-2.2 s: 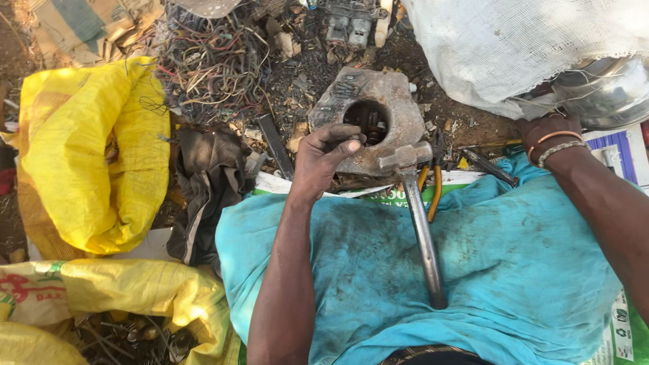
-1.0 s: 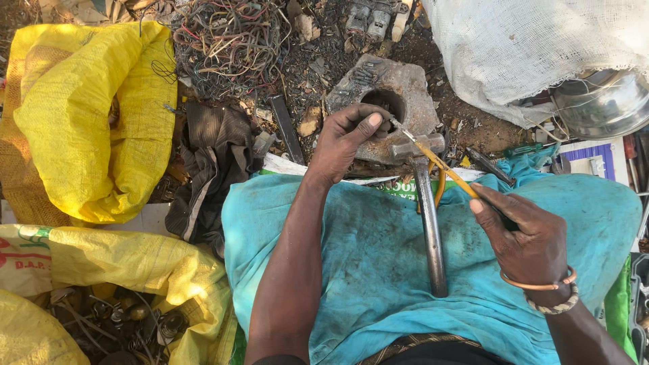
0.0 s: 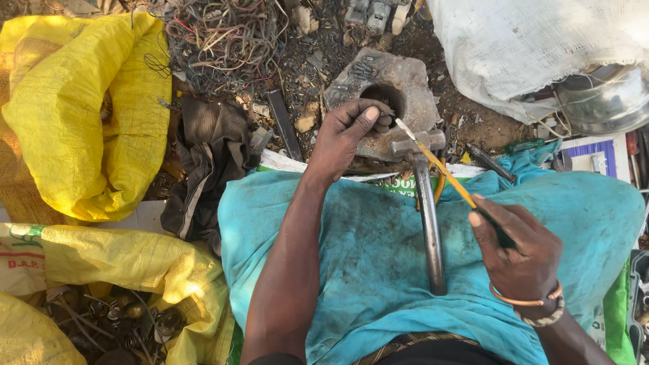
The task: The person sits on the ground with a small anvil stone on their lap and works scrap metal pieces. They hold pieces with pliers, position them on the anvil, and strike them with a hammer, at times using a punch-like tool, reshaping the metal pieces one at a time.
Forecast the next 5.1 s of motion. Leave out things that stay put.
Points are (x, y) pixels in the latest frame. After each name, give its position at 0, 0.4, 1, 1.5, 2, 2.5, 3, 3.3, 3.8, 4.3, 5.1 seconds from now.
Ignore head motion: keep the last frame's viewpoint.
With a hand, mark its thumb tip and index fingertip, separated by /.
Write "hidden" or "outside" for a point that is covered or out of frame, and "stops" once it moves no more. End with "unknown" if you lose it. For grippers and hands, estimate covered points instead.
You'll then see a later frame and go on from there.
screwdriver with yellow shaft and green handle: (458, 189) (457, 185) (462, 186) (460, 187) (463, 180) (456, 176) (486, 98) (487, 95) (478, 77) (499, 67) (482, 76)
yellow-handled pliers: (440, 169) (440, 169) (440, 169) (440, 169) (440, 169) (440, 169) (440, 169) (440, 169) (387, 160) (456, 145) (436, 156)
small dark scrap metal piece: (383, 118) (388, 118) (387, 120) (386, 126) (384, 124) (379, 129) (452, 130) (453, 121) (456, 108) (458, 95) (447, 108)
left hand: (374, 111)/(385, 110) (380, 115)/(391, 115) (381, 116)/(393, 119) (383, 121)/(387, 126) (379, 119)/(387, 120) (375, 123)/(381, 128) (439, 134)/(442, 99) (423, 146)/(428, 129) (379, 182)/(370, 172) (432, 165)/(414, 162) (409, 190)/(404, 171)
right hand: (473, 217)/(481, 195) (469, 211)/(478, 190) (480, 209)/(482, 187) (476, 211)/(476, 187) (488, 194)/(474, 182) (480, 203)/(473, 179) (466, 130)/(468, 129) (456, 119)/(460, 118) (448, 108)/(450, 102) (463, 98)/(463, 97) (449, 114)/(458, 103)

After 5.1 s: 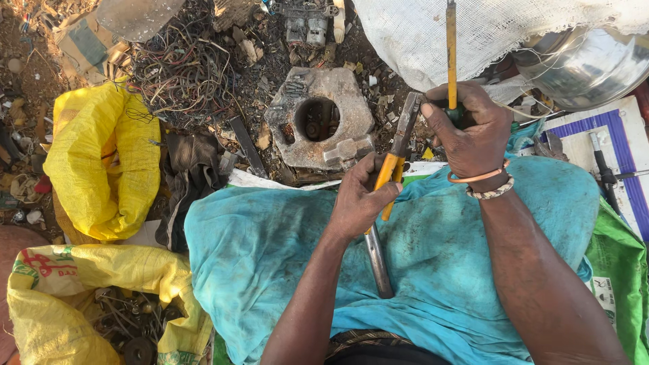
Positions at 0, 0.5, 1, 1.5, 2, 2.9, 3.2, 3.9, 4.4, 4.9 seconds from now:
screwdriver with yellow shaft and green handle: (452, 63) (440, 73) (426, 98) (398, 121) (386, 128) (393, 117) (402, 119) (450, 168) (433, 170) (422, 176)
yellow-handled pliers: (394, 157) (384, 163) (357, 186) (343, 198) (341, 204) (333, 194) (308, 180) (306, 188) (292, 188) (292, 192)
small dark scrap metal piece: (422, 101) (419, 114) (404, 148) (388, 165) (381, 170) (381, 161) (352, 153) (354, 177) (337, 179) (336, 186)
left hand: (398, 189)/(395, 170) (377, 197)/(378, 165) (347, 215)/(346, 190) (335, 224)/(332, 204) (339, 223)/(334, 207) (330, 214)/(324, 192) (310, 196)/(301, 177) (305, 201)/(296, 181) (289, 204)/(281, 181) (289, 207)/(283, 185)
right hand: (424, 108)/(433, 95) (419, 119)/(431, 103) (410, 154)/(415, 138) (393, 169)/(396, 154) (388, 174)/(389, 158) (389, 164)/(392, 150) (408, 154)/(411, 126) (475, 173)/(471, 162) (457, 174)/(452, 167) (443, 180)/(441, 171)

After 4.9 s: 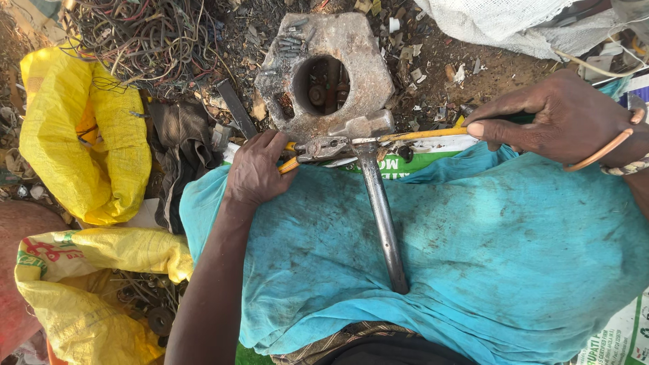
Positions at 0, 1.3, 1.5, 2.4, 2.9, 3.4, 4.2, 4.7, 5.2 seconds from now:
screwdriver with yellow shaft and green handle: (450, 132) (457, 142) (463, 147) (478, 150) (480, 158) (483, 140) (487, 160) (492, 150) (529, 123)
yellow-handled pliers: (297, 154) (299, 163) (302, 166) (309, 164) (309, 170) (310, 160) (312, 171) (319, 169) (326, 159)
small dark scrap metal piece: (347, 142) (353, 152) (357, 157) (368, 156) (369, 161) (370, 149) (373, 164) (379, 165) (386, 141)
left hand: (296, 168)/(288, 143) (297, 172)/(290, 151) (301, 175)/(292, 154) (306, 176)/(297, 153) (305, 178)/(298, 156) (308, 171)/(299, 149) (305, 178)/(298, 159) (309, 180)/(302, 156) (323, 170)/(305, 147)
right hand: (476, 137)/(473, 124) (482, 157)/(479, 136) (498, 164)/(487, 141) (511, 150)/(506, 146) (509, 160)/(505, 148) (515, 150)/(508, 145) (518, 161)/(519, 172) (528, 164)/(509, 134) (563, 149)/(556, 122)

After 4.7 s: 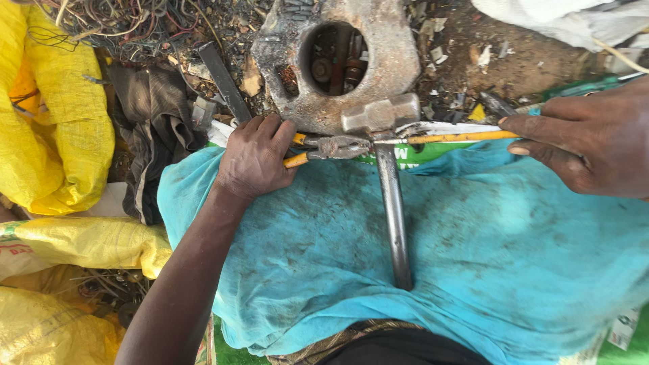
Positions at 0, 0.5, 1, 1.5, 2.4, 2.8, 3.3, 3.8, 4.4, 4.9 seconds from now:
screwdriver with yellow shaft and green handle: (489, 135) (530, 109) (493, 109) (465, 130) (452, 134) (451, 135) (448, 135) (453, 148) (479, 172) (508, 175)
yellow-handled pliers: (306, 149) (315, 138) (296, 134) (281, 147) (270, 151) (269, 153) (268, 154) (268, 155) (291, 167) (307, 167)
small dark scrap metal piece: (371, 146) (380, 121) (358, 112) (346, 138) (334, 145) (335, 146) (333, 148) (336, 152) (363, 165) (383, 166)
left hand: (295, 161)/(289, 134) (311, 150)/(293, 124) (291, 150)/(278, 122) (270, 160)/(262, 135) (261, 158)/(255, 135) (261, 159)/(251, 140) (262, 160)/(250, 140) (258, 163)/(248, 141) (277, 176)/(270, 153) (288, 176)/(285, 152)
right hand: (524, 151)/(507, 119) (562, 138)/(555, 109) (530, 117)/(517, 102) (499, 133)/(487, 122) (491, 132)/(476, 127) (488, 138)/(473, 126) (484, 140)/(474, 128) (483, 159)/(468, 144) (516, 192)/(484, 177) (530, 205)/(499, 190)

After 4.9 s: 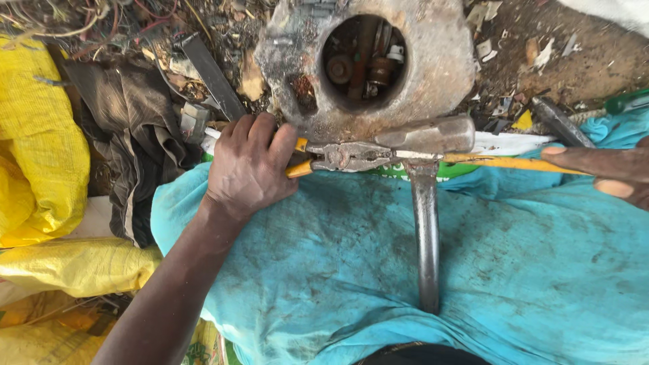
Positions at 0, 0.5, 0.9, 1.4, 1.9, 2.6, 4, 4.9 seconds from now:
screwdriver with yellow shaft and green handle: (531, 164) (538, 166) (545, 137) (554, 120) (547, 138) (545, 172) outside outside
yellow-handled pliers: (308, 156) (312, 157) (311, 142) (315, 146) (313, 144) (314, 161) (336, 51) outside
small dark scrap metal piece: (393, 154) (399, 158) (393, 133) (399, 134) (396, 140) (401, 165) hidden hidden
left hand: (287, 166)/(283, 140) (289, 175)/(287, 141) (294, 158)/(283, 124) (311, 160)/(286, 124) (294, 157)/(284, 127) (293, 165)/(289, 137) (326, 73)/(303, 40) (245, 1)/outside
right hand: (554, 198)/(520, 179) (560, 190)/(524, 172) (559, 168)/(524, 150) (559, 172)/(525, 155) (563, 180)/(530, 163) (567, 194)/(533, 177) outside (434, 11)/outside

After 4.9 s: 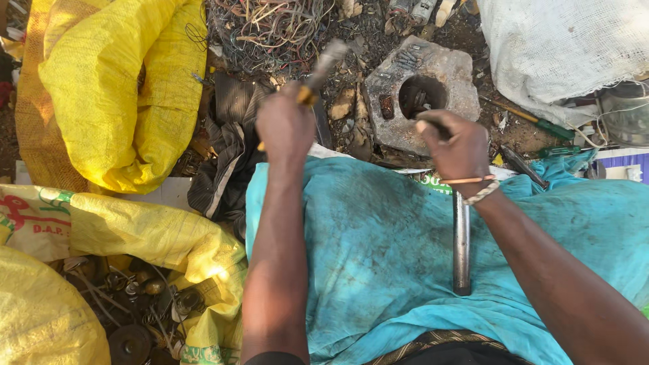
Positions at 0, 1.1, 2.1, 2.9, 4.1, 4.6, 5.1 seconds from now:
yellow-handled pliers: (305, 95) (275, 112) stops
steel-handled hammer: (461, 213) (461, 213) (461, 213) (456, 210) (449, 209) (450, 209) (592, 167)
dark steel chisel bar: (321, 120) (321, 120) (330, 98) (415, 86) (446, 105) (450, 112) (448, 117)
left hand: (302, 103)/(302, 94) (315, 116)/(300, 107) (330, 118)/(309, 108) (413, 118)/(400, 75) (394, 142)/(391, 114) (393, 144)/(388, 108) (395, 137)/(395, 99)
right hand: (421, 126)/(421, 118) (406, 154)/(397, 139) (414, 143)/(411, 132) (435, 185)/(451, 174) (420, 186)/(435, 173) (422, 185)/(425, 181) (495, 182)/(522, 139)

